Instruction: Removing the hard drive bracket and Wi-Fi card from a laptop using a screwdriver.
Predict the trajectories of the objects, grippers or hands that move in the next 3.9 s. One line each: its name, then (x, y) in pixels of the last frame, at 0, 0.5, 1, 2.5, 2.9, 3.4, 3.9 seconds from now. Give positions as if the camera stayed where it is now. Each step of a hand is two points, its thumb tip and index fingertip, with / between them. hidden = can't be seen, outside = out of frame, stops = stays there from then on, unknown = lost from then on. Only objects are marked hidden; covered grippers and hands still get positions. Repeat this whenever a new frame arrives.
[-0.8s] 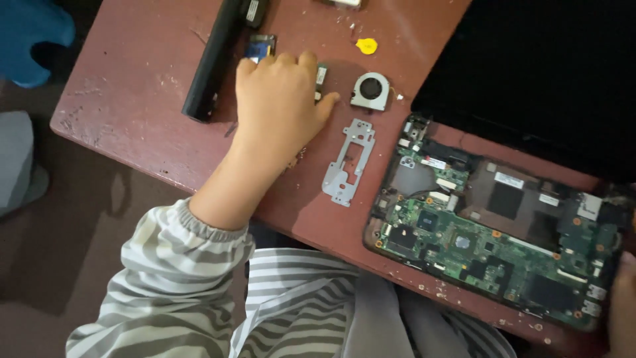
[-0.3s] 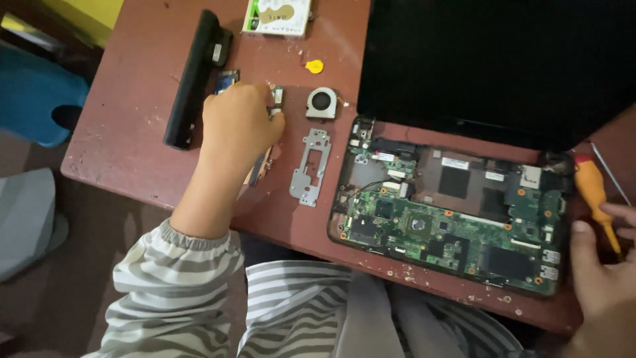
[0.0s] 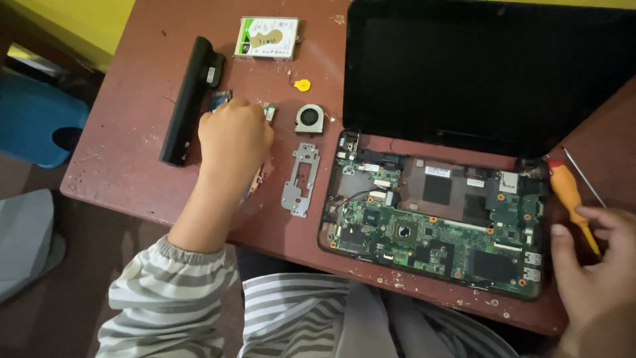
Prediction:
small green circuit board with white label: (268, 113) (271, 115) (274, 113) (313, 206) (326, 199) (335, 205) (332, 208)
left hand: (252, 126)/(252, 130) (245, 128)/(253, 137) (263, 125)/(259, 139) (299, 220)/(293, 216) (322, 213)/(312, 204) (298, 193)/(304, 196) (298, 195)/(306, 192)
right hand: (563, 229)/(582, 208) (561, 230)/(577, 210) (552, 231)/(569, 211) (359, 214)/(349, 217) (352, 200)/(352, 196) (345, 203)/(346, 202) (340, 210)/(346, 203)

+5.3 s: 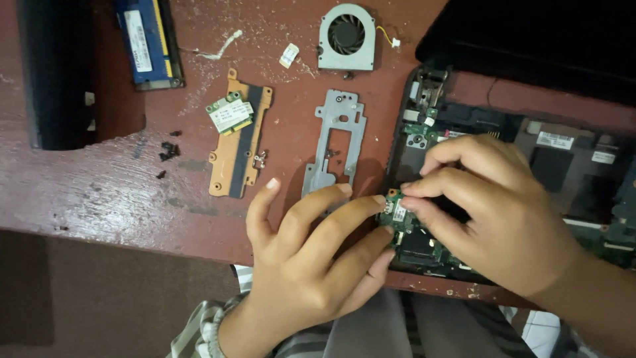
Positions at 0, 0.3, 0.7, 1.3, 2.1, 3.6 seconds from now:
small green circuit board with white label: (396, 208) (396, 206) (397, 206) (398, 206) (396, 207) (409, 225)
left hand: (391, 247)/(382, 235) (394, 247)/(386, 220) (393, 241)/(387, 220) (396, 236)/(382, 234) (401, 239)/(390, 229) (399, 256)/(394, 248)
right hand: (410, 198)/(413, 193) (412, 197)/(412, 190) (405, 209)/(417, 197) (399, 224)/(416, 195) (408, 219)/(414, 196) (490, 244)/(454, 201)

